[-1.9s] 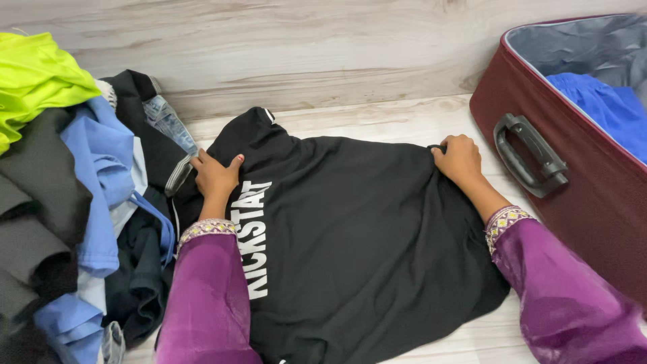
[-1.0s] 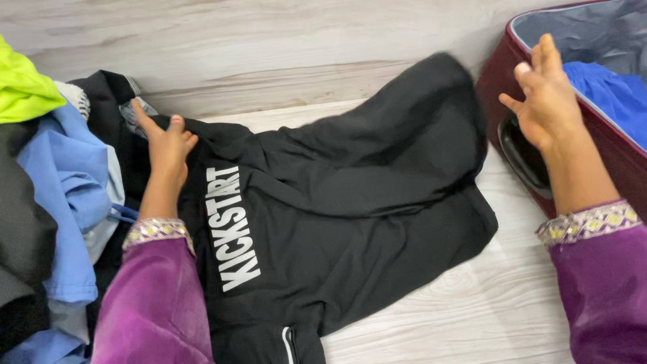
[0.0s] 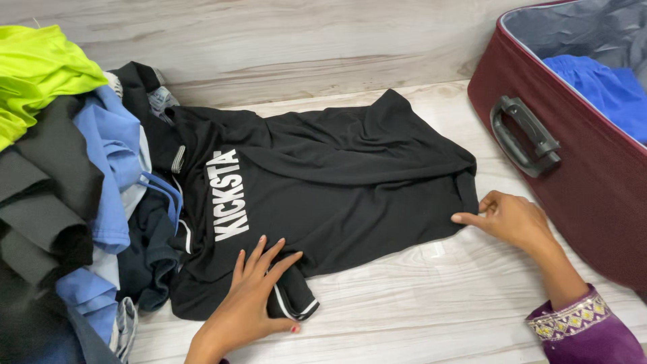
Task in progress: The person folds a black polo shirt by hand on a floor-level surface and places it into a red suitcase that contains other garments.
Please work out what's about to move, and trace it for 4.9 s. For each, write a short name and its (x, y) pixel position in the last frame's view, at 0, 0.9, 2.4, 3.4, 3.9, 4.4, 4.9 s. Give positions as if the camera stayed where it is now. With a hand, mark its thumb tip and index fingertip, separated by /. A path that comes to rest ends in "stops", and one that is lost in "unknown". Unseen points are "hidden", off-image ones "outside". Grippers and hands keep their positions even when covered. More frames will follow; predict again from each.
black polo shirt with white KICKSTART lettering: (313, 192) (317, 173) (338, 185) (342, 187) (340, 188) (338, 188) (353, 196)
left hand: (301, 332)/(303, 253) (107, 202)/(122, 198) (306, 267)/(295, 244) (313, 242)/(294, 198) (293, 274)/(288, 203) (313, 282)/(307, 214) (297, 302)/(301, 211)
right hand: (455, 218)/(483, 218) (521, 111)/(530, 93) (407, 235)/(406, 223) (494, 200)/(501, 193) (525, 205)/(524, 181) (500, 212)/(507, 203) (548, 178)/(541, 166)

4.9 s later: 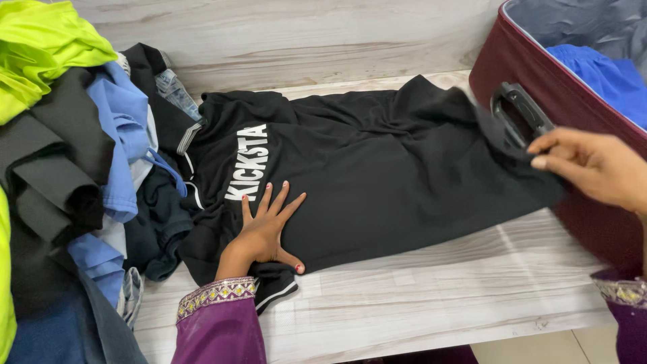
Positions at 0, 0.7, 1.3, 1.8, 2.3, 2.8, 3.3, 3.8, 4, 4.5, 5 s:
black polo shirt with white KICKSTART lettering: (354, 182) (353, 195) (340, 192) (341, 200) (347, 209) (347, 197) (341, 200) stops
left hand: (300, 281)/(304, 196) (353, 201)/(350, 167) (416, 236)/(417, 188) (419, 291)/(430, 241) (376, 172)/(377, 153) (325, 151)/(304, 125) (353, 173)/(338, 144) (332, 209)/(315, 147) (337, 201)/(314, 148) (339, 184)/(314, 147) (341, 187)/(316, 148)
right hand: (539, 165)/(533, 154) (408, 178)/(407, 165) (462, 140)/(468, 141) (477, 126)/(485, 126) (461, 144)/(473, 145) (482, 119)/(489, 107) (452, 138)/(475, 138) (463, 134)/(466, 129) (471, 152)/(473, 150) (433, 151)/(430, 139) (439, 155)/(429, 148)

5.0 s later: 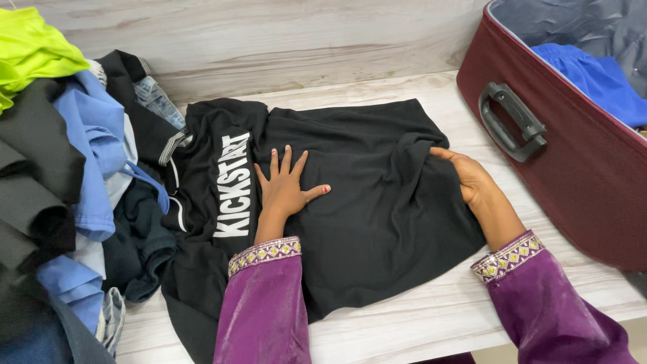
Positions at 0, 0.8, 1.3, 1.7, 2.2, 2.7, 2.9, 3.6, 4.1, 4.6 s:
black polo shirt with white KICKSTART lettering: (329, 207) (331, 207) (336, 210) (341, 236) (339, 232) (350, 205) (350, 179) (330, 183) stops
left hand: (332, 193)/(305, 153) (332, 190)/(305, 151) (384, 205)/(375, 166) (370, 227)/(370, 199) (269, 134)/(254, 111) (239, 91)/(235, 94) (224, 64)/(221, 62) (291, 146)/(290, 128) (185, 190)/(175, 175) (175, 211)/(148, 201)
right hand: (433, 158)/(422, 150) (477, 144)/(475, 141) (394, 182)/(397, 149) (435, 157)/(435, 148) (435, 132)/(432, 115) (448, 93)/(444, 98) (461, 56)/(457, 52) (388, 136)/(390, 120) (424, 166)/(427, 136) (445, 187)/(445, 166)

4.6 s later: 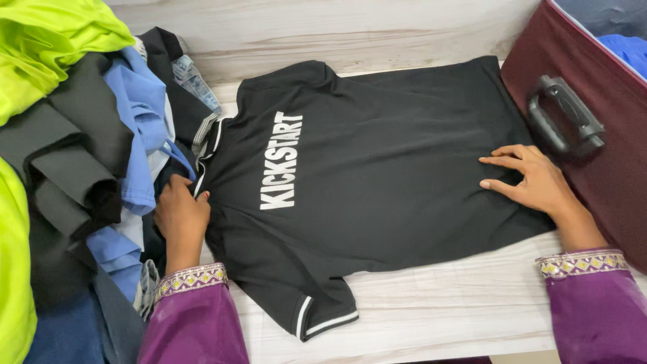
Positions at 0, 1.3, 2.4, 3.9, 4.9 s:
black polo shirt with white KICKSTART lettering: (364, 172) (369, 155) (364, 154) (384, 156) (371, 159)
left hand: (211, 193)/(186, 181) (253, 220)/(259, 220) (191, 176)/(201, 174) (212, 177)/(213, 188) (188, 199)/(203, 183)
right hand: (484, 184)/(485, 162) (507, 194)/(497, 191) (517, 164)/(515, 150) (333, 204)/(328, 163) (416, 187)/(415, 156)

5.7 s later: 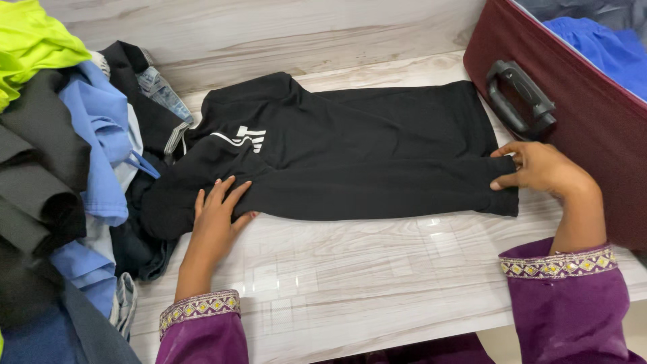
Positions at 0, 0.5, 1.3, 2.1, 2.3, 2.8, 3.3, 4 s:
black polo shirt with white KICKSTART lettering: (339, 157) (328, 158) (334, 162) (338, 188) (331, 188) (340, 187) (343, 157) (336, 166)
left hand: (256, 215)/(248, 182) (220, 212)/(233, 178) (219, 214)/(239, 182) (324, 157)/(323, 144) (298, 139)/(295, 117) (275, 114)/(274, 115) (235, 98)/(234, 98) (347, 130)/(331, 111)
right hand: (493, 189)/(495, 156) (469, 205)/(473, 178) (492, 199)/(468, 172) (455, 121)/(462, 105) (456, 120)/(466, 120) (448, 98)/(459, 94) (497, 48)/(509, 44) (413, 114)/(417, 91)

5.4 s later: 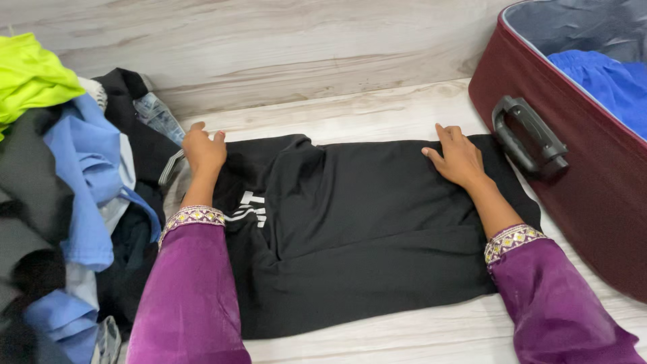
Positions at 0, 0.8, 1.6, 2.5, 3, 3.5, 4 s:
black polo shirt with white KICKSTART lettering: (349, 233) (335, 211) (344, 225) (343, 220) (338, 212) (336, 209) (334, 208)
left hand: (225, 129)/(207, 120) (185, 127)/(176, 124) (245, 199)/(237, 170) (249, 199)/(238, 175) (228, 194)/(207, 172) (327, 210)/(321, 192) (306, 200)/(295, 181)
right hand: (427, 150)/(439, 125) (455, 123)/(458, 120) (382, 208)/(382, 178) (386, 211)/(386, 180) (472, 170)/(481, 154) (459, 207)/(467, 197) (495, 199)/(497, 192)

